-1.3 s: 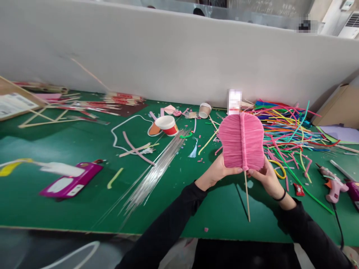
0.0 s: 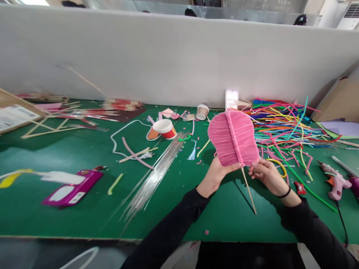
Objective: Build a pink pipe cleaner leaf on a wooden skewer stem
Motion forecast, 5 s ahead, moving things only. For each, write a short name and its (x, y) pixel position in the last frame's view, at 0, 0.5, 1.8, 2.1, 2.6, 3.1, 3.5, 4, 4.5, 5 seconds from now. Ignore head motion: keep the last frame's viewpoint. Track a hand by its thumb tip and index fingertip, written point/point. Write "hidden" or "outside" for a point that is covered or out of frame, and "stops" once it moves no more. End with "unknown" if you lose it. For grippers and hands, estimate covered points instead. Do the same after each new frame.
pink pipe cleaner leaf on wooden skewer: (233, 139) (236, 143) (234, 152) (226, 173) (237, 187) (237, 187) (237, 187) (239, 201) stops
left hand: (243, 165)/(240, 152) (243, 170)/(242, 154) (212, 141)/(214, 140) (220, 145)/(222, 143) (238, 158)/(237, 151) (239, 160)/(236, 149) (238, 160)/(236, 150) (244, 171)/(244, 156) (245, 173)/(241, 152) (245, 173)/(241, 153)
right hand: (253, 164)/(252, 167) (255, 162)/(249, 155) (254, 176)/(253, 153) (255, 158)/(250, 160) (271, 130)/(267, 132) (265, 129)/(264, 130) (286, 110)/(279, 93) (250, 162)/(248, 164) stops

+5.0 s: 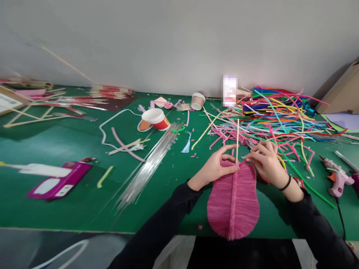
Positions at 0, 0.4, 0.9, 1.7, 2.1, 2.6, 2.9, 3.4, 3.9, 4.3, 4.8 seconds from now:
pink pipe cleaner leaf on wooden skewer: (233, 200) (233, 200) (232, 200) (230, 198) (229, 198) (230, 196) (226, 201) (226, 206) (226, 181) (228, 177) (227, 182)
long bright pink pipe cleaner: hidden hidden hidden (282, 154) (285, 155) (294, 160) (285, 154) (284, 155) (272, 166) (275, 176) (285, 189)
left hand: (241, 168)/(238, 147) (239, 168)/(238, 147) (242, 168)/(240, 150) (240, 167)/(239, 147) (242, 169)/(240, 148) (241, 163)/(239, 150) (239, 170)/(239, 151) (238, 176)/(240, 152) (230, 151)/(229, 135) (227, 149)/(226, 139) (233, 152)/(233, 146)
right hand: (247, 158)/(244, 160) (245, 161)/(242, 162) (245, 164)/(243, 167) (244, 163)/(242, 166) (248, 162)/(242, 167) (252, 159)/(237, 164) (244, 161)/(235, 161) (248, 166)/(241, 168) (255, 145)/(252, 140) (264, 147)/(261, 148) (327, 171)/(337, 181)

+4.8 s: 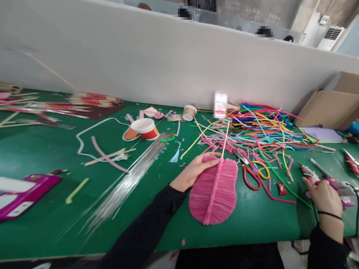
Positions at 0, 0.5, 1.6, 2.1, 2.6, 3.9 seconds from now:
pink pipe cleaner leaf on wooden skewer: (214, 190) (216, 193) (217, 194) (215, 192) (218, 157) (229, 150)
long bright pink pipe cleaner: (269, 194) (269, 194) (269, 194) (265, 188) (274, 161) (282, 126)
pink hot glue gun: (313, 178) (302, 159) (313, 176) stops
left hand: (221, 161)/(221, 155) (222, 162)/(224, 155) (223, 164)/(224, 156) (223, 162)/(222, 152) (220, 145)/(219, 130) (233, 140)/(236, 123)
right hand: (304, 176)/(314, 185) (296, 172)/(296, 171) (314, 180)/(319, 185) (253, 169)/(253, 167) (267, 134)/(263, 132) (251, 125)/(244, 131)

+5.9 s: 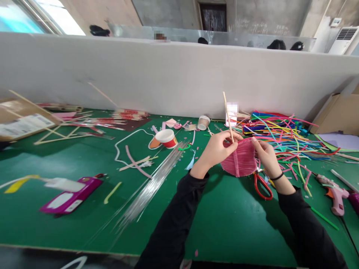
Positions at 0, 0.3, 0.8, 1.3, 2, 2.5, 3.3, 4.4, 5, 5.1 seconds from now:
pink pipe cleaner leaf on wooden skewer: (237, 157) (238, 157) (244, 161) (244, 162) (246, 163) (246, 164) (246, 163) (246, 163) (258, 128) (260, 127)
long bright pink pipe cleaner: (286, 154) (287, 134) (289, 132) (287, 137) (305, 134) (300, 143) (309, 150) (308, 148) (294, 205) (299, 202)
left hand: (237, 142)/(242, 140) (238, 143)/(244, 137) (244, 144)/(248, 136) (244, 145)/(248, 136) (248, 146)/(252, 141) (248, 145)/(251, 141) (248, 145)/(251, 140) (248, 145)/(250, 139) (246, 150)/(260, 148) (248, 153)/(263, 151)
right hand: (252, 138)/(249, 148) (249, 145)/(251, 145) (245, 146)/(247, 147) (247, 145)/(248, 144) (253, 148)/(248, 147) (257, 145)/(251, 143) (253, 148)/(251, 147) (250, 153)/(248, 149) (262, 152)/(254, 143) (264, 154)/(256, 145)

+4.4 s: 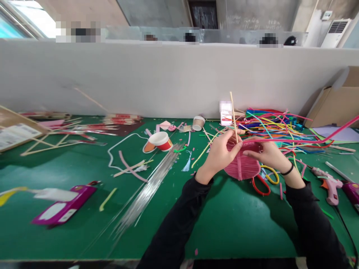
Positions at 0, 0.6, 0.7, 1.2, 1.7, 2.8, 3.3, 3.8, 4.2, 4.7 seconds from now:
pink pipe cleaner leaf on wooden skewer: (241, 161) (249, 125) (251, 124) (239, 149) (235, 159) (237, 164) (231, 161) (228, 158) (230, 160) (231, 161)
long bright pink pipe cleaner: (300, 142) (286, 199) (290, 196) (280, 170) (295, 153) (296, 148) (292, 133) (269, 111) (257, 129) (261, 134)
left hand: (242, 143)/(244, 137) (238, 148)/(251, 145) (240, 151)/(253, 148) (233, 137)/(236, 132) (235, 145)/(239, 128) (239, 151)/(244, 126) (231, 146)/(234, 122) (229, 145)/(227, 148) (232, 146)/(237, 133) (237, 147)/(239, 128)
right hand: (244, 151)/(243, 147) (255, 149)/(247, 141) (256, 151)/(249, 142) (243, 147)/(239, 142) (243, 141)/(244, 143) (244, 148)/(245, 148) unknown

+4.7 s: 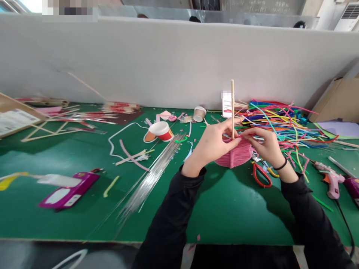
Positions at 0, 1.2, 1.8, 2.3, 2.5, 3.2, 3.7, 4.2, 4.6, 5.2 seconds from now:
pink pipe cleaner leaf on wooden skewer: (233, 152) (228, 150) (230, 152) (230, 152) (231, 152) (234, 151) (234, 152) (231, 150) (229, 150) (226, 150)
long bright pink pipe cleaner: (266, 126) (254, 125) (296, 118) (298, 132) (296, 133) (300, 136) (297, 137) (269, 135) (263, 135) (262, 136)
left hand: (240, 138)/(243, 119) (231, 135)/(235, 123) (236, 140)/(242, 124) (234, 138)/(240, 123) (238, 139)/(240, 130) (238, 140)/(241, 124) (241, 139)/(244, 119) (234, 136)/(235, 117) (229, 136)/(232, 134) (227, 134)/(228, 131)
right hand: (245, 137)/(239, 136) (254, 130)/(245, 124) (262, 128)/(246, 128) (254, 133)/(240, 130) (245, 136)/(238, 135) (247, 135)/(242, 137) (248, 135)/(242, 138) (251, 134)/(244, 134) (247, 136)/(237, 133) (245, 136)/(238, 131)

